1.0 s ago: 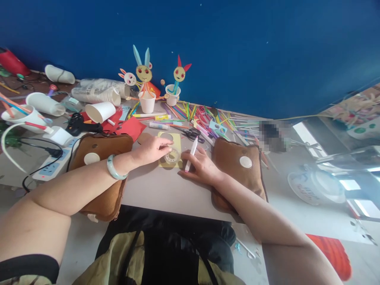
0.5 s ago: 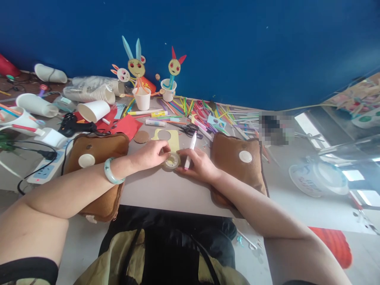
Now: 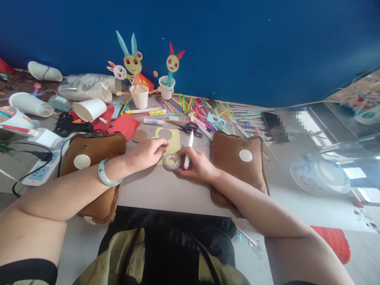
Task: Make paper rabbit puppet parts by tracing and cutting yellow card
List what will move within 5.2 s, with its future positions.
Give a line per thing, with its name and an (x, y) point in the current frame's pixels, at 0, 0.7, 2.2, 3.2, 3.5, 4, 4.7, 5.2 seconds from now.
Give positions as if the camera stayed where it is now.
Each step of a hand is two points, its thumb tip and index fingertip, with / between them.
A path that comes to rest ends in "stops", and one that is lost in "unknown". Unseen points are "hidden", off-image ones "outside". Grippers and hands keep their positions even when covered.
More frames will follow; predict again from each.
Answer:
clear tape roll: (172, 162) (173, 164) (180, 149) (179, 153) stops
yellow card with round holes: (168, 146) (168, 146) (174, 164) stops
white marker with pink end: (189, 150) (190, 150) (200, 142) (196, 145) (196, 145) (196, 145) (204, 150) (199, 153)
left hand: (163, 148)/(168, 149) (160, 159)/(163, 158) (167, 167)/(167, 167) (167, 169)/(167, 169) (168, 173)/(178, 161) (169, 176)/(181, 161) (169, 179)/(183, 160) (170, 179)/(184, 158)
right hand: (176, 168)/(179, 157) (176, 170)/(179, 157) (183, 156)/(190, 147) (183, 159)/(187, 150) (183, 159)/(187, 150) (183, 160)/(187, 150) (199, 151)/(192, 140) (189, 150)/(187, 150)

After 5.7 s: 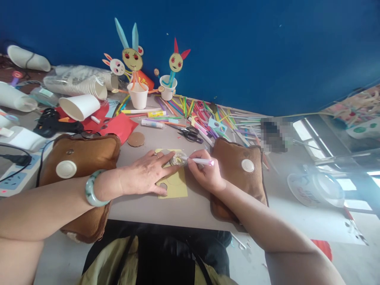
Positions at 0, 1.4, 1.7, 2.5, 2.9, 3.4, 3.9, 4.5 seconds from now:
white marker with pink end: (199, 161) (197, 157) (197, 162) (189, 163) (184, 159) (178, 151) (182, 144) (198, 149)
right hand: (189, 159)/(190, 160) (186, 157)/(187, 160) (188, 160)/(188, 161) (182, 162)/(183, 162) (178, 158)/(182, 161) (173, 153)/(178, 155) (174, 148)/(183, 156) (187, 146)/(191, 153)

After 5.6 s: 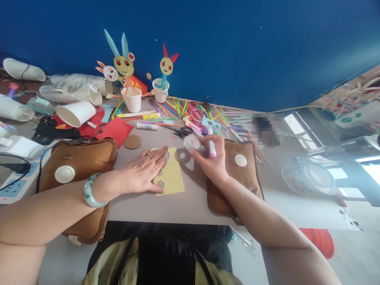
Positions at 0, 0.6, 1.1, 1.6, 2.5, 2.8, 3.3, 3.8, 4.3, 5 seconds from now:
clear tape roll: (191, 143) (174, 168) (169, 173) stops
yellow card with round holes: (169, 171) (162, 157) (162, 159) (162, 158) (162, 154) stops
white marker with pink end: (211, 143) (188, 158) (182, 163) (182, 163) (182, 163) (182, 163) (201, 167) (190, 181) (186, 181) (186, 181)
left hand: (160, 186)/(163, 166) (162, 174)/(158, 162) (162, 178)/(159, 163) (162, 178)/(158, 163) (169, 179)/(168, 168) (168, 178)/(169, 168) (171, 180)/(167, 171) stops
right hand: (190, 150)/(205, 140) (176, 177)/(178, 161) (173, 181)/(173, 167) (173, 182)/(172, 168) (173, 181)/(172, 165) (173, 181)/(173, 166) (194, 169)/(183, 158) (182, 178)/(181, 178) (178, 177)/(177, 179) (177, 177)/(176, 178)

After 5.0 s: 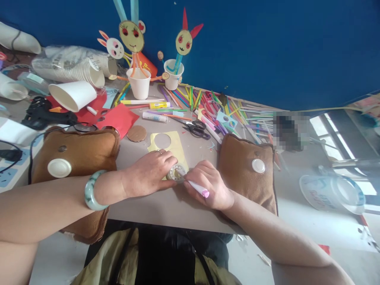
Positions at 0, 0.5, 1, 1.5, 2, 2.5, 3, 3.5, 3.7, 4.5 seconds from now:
white marker with pink end: (196, 187) (198, 180) (196, 173) (197, 192) (191, 194) (183, 191) (174, 178) (179, 163) (182, 159) (219, 152)
left hand: (181, 181)/(171, 171) (177, 181)/(171, 171) (174, 180)/(172, 171) (179, 182)/(172, 170) (178, 181)/(172, 171) (177, 180)/(172, 170) (176, 179)/(172, 169) (176, 179)/(176, 165) (175, 178)/(174, 164) (175, 180)/(173, 168)
right hand: (186, 181)/(185, 183) (187, 177)/(186, 177) (190, 172)/(188, 174) (186, 184)/(185, 186) (180, 184)/(182, 187) (176, 181)/(181, 186) (171, 172)/(177, 179) (168, 165)/(179, 171) (169, 160)/(184, 171) (220, 147)/(214, 151)

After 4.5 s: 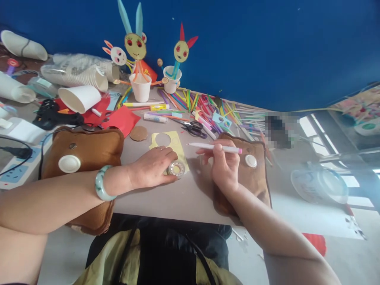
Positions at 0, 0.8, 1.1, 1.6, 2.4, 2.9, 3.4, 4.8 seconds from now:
clear tape roll: (176, 169) (180, 159) (179, 161) (185, 158) (202, 148) stops
white marker with pink end: (216, 147) (206, 149) (200, 151) (209, 149) (217, 129) (211, 117) (201, 139) (191, 158)
pink marker cap: hidden hidden hidden hidden hidden hidden (177, 143) (170, 136)
left hand: (176, 175)/(173, 164) (177, 165)/(174, 150) (178, 169)/(179, 154) (178, 169)/(181, 148) (171, 159)/(172, 152) (171, 156)/(173, 151) (179, 148)/(184, 149) (169, 130)/(169, 138)
right hand: (216, 142)/(211, 147) (185, 170)/(191, 150) (182, 172)/(186, 152) (184, 167)/(194, 149) (209, 134)/(213, 125) (208, 123)/(210, 118) (178, 147)/(186, 143) (189, 159)/(184, 153)

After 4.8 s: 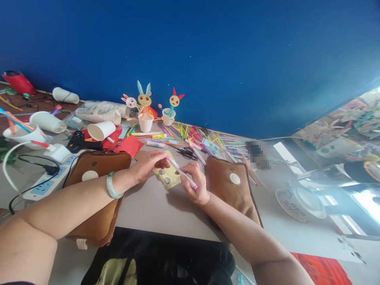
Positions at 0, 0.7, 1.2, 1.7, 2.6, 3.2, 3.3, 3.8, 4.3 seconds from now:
white marker with pink end: (183, 174) (186, 175) (188, 162) (198, 151) hidden hidden hidden hidden hidden
pink marker cap: (168, 158) (171, 161) (181, 146) (193, 143) hidden hidden hidden hidden hidden
black-handled scissors: (184, 149) (184, 149) (184, 149) (184, 149) (184, 149) (184, 149) (184, 149) (184, 151) (199, 149)
left hand: (167, 153)/(167, 159) (171, 156)/(171, 163) (169, 158)/(169, 163) (168, 179)/(165, 177) (163, 178)/(162, 181) (164, 181)/(162, 183) (164, 183)/(163, 182) (162, 177)/(163, 180) (161, 174)/(161, 168)
right hand: (182, 175)/(179, 170) (181, 174)/(176, 168) (186, 165)/(179, 159) (200, 158)/(194, 150) (193, 158)/(189, 156) (184, 161)/(183, 159) (186, 161)/(184, 160) (189, 160)/(185, 160) (200, 152)/(198, 151)

